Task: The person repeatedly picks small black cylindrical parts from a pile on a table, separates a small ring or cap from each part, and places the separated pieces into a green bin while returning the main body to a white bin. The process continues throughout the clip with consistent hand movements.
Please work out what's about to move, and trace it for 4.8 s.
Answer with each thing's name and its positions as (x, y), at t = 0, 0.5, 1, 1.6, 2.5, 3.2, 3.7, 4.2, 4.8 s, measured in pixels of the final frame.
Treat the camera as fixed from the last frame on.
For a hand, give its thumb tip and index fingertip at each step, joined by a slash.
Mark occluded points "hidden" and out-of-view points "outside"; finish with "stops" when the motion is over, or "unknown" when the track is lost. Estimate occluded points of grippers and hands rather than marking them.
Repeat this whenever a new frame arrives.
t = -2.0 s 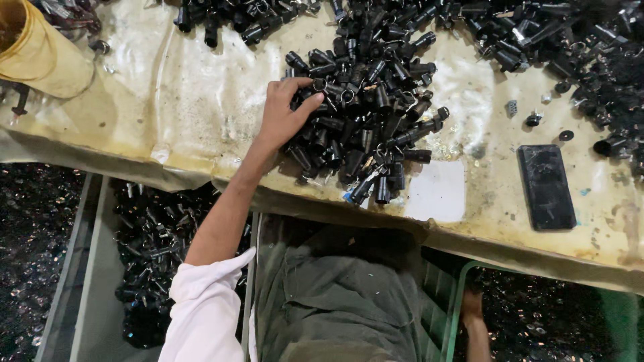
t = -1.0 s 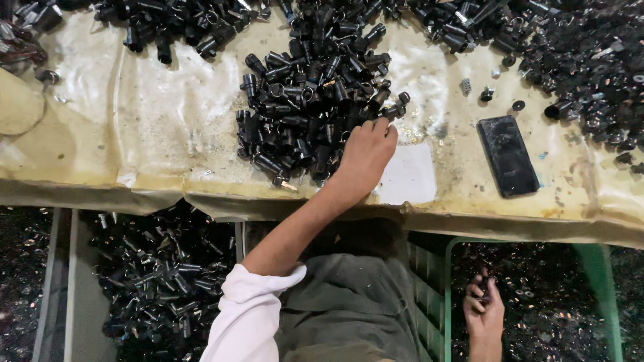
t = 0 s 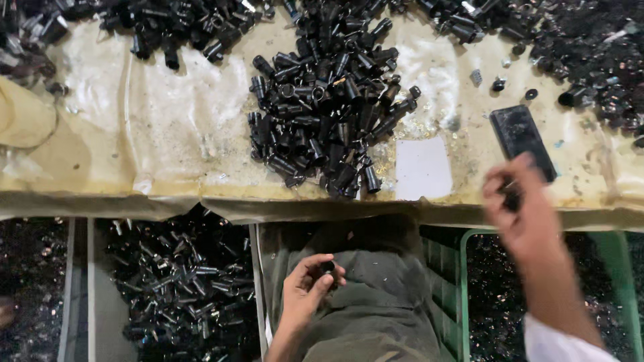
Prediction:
black cylindrical lock body: (327, 267) (338, 250) (357, 301) (362, 286) hidden hidden hidden hidden hidden
black cylindrical lock body: (344, 178) (344, 178) (344, 178) (344, 178) (344, 178) (320, 221) (354, 282) (360, 281) hidden
handful of small black caps: (511, 195) (377, 277) (387, 280) (411, 275) (401, 291) (399, 293) (391, 279) (392, 283) (403, 293)
left hand: (332, 277)/(330, 257) (336, 262)/(341, 239) (357, 314)/(361, 282) (370, 305)/(368, 259) (245, 258)/(233, 253) (347, 229)/(325, 207) (357, 296)/(358, 255) (364, 297)/(360, 253) (250, 256)/(237, 249)
right hand: (513, 170)/(499, 179) (385, 276)/(374, 264) (391, 280)/(384, 265) (388, 277)/(391, 271) (394, 271)/(382, 265) (403, 290)/(392, 279) (369, 287)/(375, 276) (378, 279)/(378, 271) (395, 287)/(384, 277)

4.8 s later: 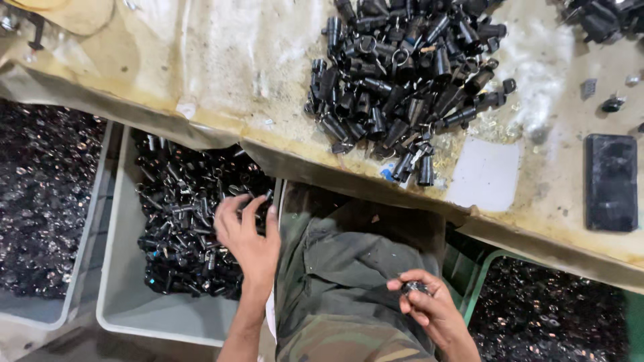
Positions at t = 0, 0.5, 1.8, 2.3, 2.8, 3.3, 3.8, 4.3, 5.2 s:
black cylindrical lock body: (334, 128) (330, 133) (365, 275) hidden hidden hidden hidden hidden hidden
black cylindrical lock body: hidden hidden (321, 107) (321, 107) (319, 110) (361, 254) (373, 262) (223, 194) hidden
handful of small black caps: (414, 289) (408, 269) (403, 278) (407, 288) (401, 281) (399, 269) (406, 272) (401, 288) hidden
left hand: (277, 208)/(266, 198) (342, 122)/(325, 113) (380, 287)/(376, 266) (284, 191)/(269, 177) (334, 120)/(317, 103) (365, 256)/(376, 226) (374, 279)/(382, 235) (274, 214)/(266, 204) (335, 93)/(324, 76)
right hand: (408, 281)/(399, 267) (407, 270)/(400, 259) (386, 269)/(382, 263) (409, 266)/(391, 262) (402, 276)/(391, 264) (392, 270)/(395, 266) (391, 266)/(392, 256) (395, 281)/(387, 264) (607, 277)/(637, 285)

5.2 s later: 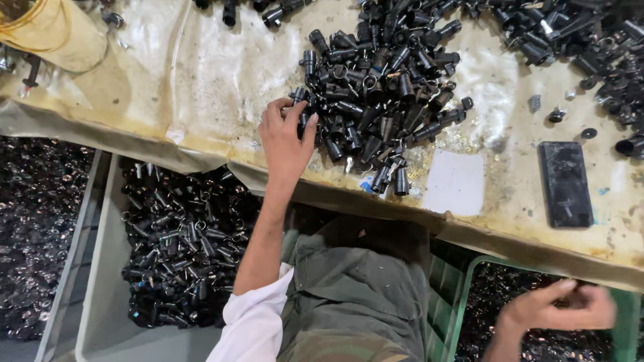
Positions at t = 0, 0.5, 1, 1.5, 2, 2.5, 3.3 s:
left hand: (314, 119)/(304, 104) (314, 120)/(304, 106) (312, 120)/(303, 107) (312, 120)/(302, 107) (311, 120)/(303, 108) (310, 120)/(302, 108) (400, 128)/(378, 108)
right hand: (578, 275)/(605, 281) (474, 279)/(472, 285) (471, 279)/(473, 285) (460, 283)/(464, 288) (455, 290)/(461, 295) (514, 266)/(493, 252) (572, 306)/(562, 298)

